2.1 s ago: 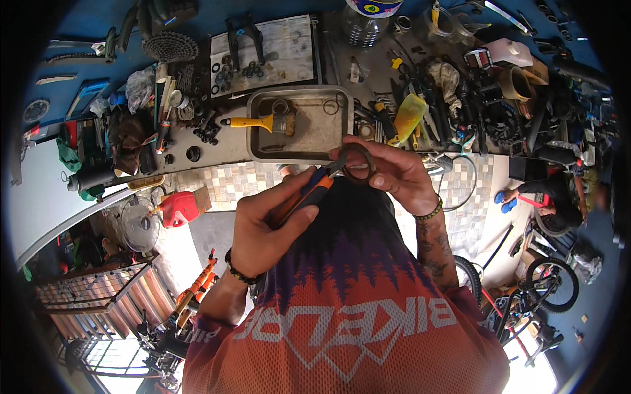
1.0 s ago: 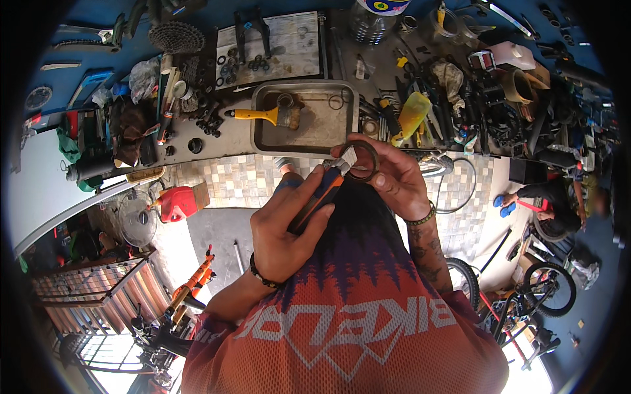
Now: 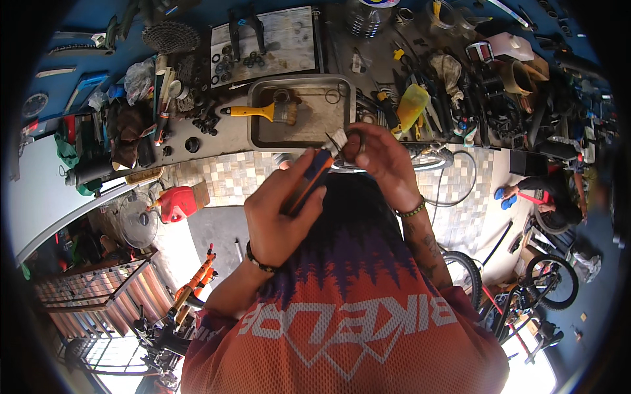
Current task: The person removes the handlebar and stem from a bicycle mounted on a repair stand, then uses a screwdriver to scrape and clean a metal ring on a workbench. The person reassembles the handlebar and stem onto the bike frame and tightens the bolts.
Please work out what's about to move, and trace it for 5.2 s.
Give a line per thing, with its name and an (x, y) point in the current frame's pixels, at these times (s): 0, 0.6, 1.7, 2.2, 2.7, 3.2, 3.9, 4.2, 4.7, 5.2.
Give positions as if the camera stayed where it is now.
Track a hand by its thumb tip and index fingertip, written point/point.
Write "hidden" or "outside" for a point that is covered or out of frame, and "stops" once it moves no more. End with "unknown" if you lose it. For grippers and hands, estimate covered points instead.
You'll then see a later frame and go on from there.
orange and blue utility knife: (312, 177) (319, 118) (338, 176) (335, 177) (331, 179) (330, 184) (328, 189) (327, 189) (321, 188) (317, 181)
thick metal bearing ring: (352, 146) (388, 144) (400, 155) (399, 159) (397, 166) (392, 161) (386, 159) (384, 160) (387, 160) (380, 165)
thin metal ring: (335, 144) (334, 97) stops
left hand: (318, 191)/(308, 152) (320, 130)/(316, 110) (339, 197)/(342, 155) (327, 199)/(335, 159) (318, 195)/(330, 163) (335, 205)/(335, 159) (331, 207)/(330, 163) (329, 211)/(329, 168) (320, 213)/(320, 168) (308, 202)/(319, 167)
right hand: (356, 159)/(353, 126) (391, 151)/(395, 145) (422, 178)/(390, 124) (421, 180)/(388, 127) (416, 184)/(385, 136) (407, 180)/(385, 132) (406, 174)/(381, 127) (411, 175)/(369, 128) (412, 174)/(375, 130) (404, 175)/(366, 136)

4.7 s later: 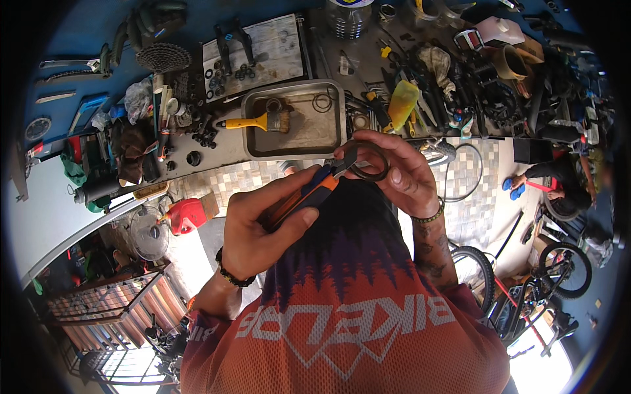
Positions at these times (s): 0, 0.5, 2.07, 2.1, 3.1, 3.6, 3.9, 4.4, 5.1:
orange and blue utility knife: (309, 193) (302, 188) (302, 174) (301, 168) (304, 102) (194, 138) (219, 144) (224, 140) (219, 151)
thick metal bearing ring: (368, 161) (363, 166) (351, 145) (354, 144) (349, 137) (312, 135) (306, 120) (297, 122) (297, 122)
thin metal ring: hidden hidden (323, 136) (321, 132) (322, 101) stops
left hand: (309, 217)/(306, 174) (294, 207)/(305, 173) (314, 183)/(302, 149) (312, 176)/(300, 144) (308, 113)/(304, 104) (210, 152)/(198, 139) (234, 158)/(224, 143) (238, 153)/(234, 143) (215, 201)/(213, 193)
right hand: (395, 172)/(357, 132) (388, 174)/(352, 139) (356, 157)/(356, 130) (356, 154)/(360, 129) (357, 140)/(353, 124) (314, 146)/(316, 117) (316, 134)/(315, 110) (335, 138)/(343, 120) (445, 55)/(452, 54)

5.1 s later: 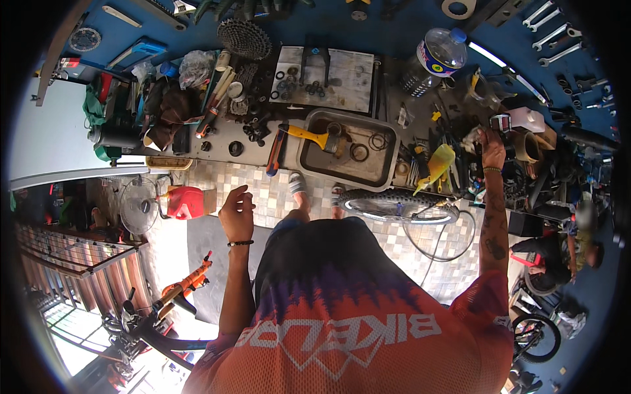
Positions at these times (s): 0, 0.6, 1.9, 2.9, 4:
yellow-handled paintbrush: (315, 139) (315, 139) (320, 134) (329, 146) (331, 154)
dirty beige rag: (474, 138) (375, 182) (232, 123) stops
black and yellow screwdriver: hidden hidden (448, 173) (397, 165) (392, 191)
thick metal bearing ring: (335, 128) (335, 128) (335, 128) (357, 133) (356, 134)
left hand: (247, 196)/(246, 187) (368, 194)/(372, 168) (311, 128)/(302, 120) (332, 145)/(321, 149) (332, 155)/(331, 149)
right hand: (480, 131)/(485, 132) (381, 184)/(375, 180) (441, 178)/(450, 165) (398, 175)/(396, 153) (402, 210)/(396, 191)

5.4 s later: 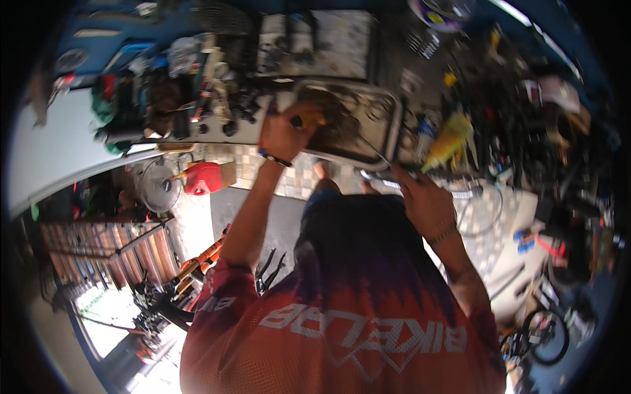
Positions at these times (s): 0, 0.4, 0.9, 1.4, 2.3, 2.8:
yellow-handled paintbrush: (314, 119) (305, 134) (322, 139) (322, 139) hidden hidden
black and yellow screwdriver: (390, 165) (429, 147) (420, 144) (395, 117) hidden hidden
black bicycle frame with handlebar: (170, 310) (170, 310) (170, 310) (170, 310) (177, 344) (169, 335)
left hand: (317, 123)/(318, 112) (290, 148)/(283, 143) (265, 169)/(262, 165) (269, 215)/(270, 213) (180, 310)/(172, 319) (184, 317)/(178, 325)
right hand: (403, 189)/(396, 167) (425, 166)/(428, 140) (421, 154)/(425, 137) (408, 119)/(412, 102) (148, 301)/(119, 270) (135, 298)/(117, 270)

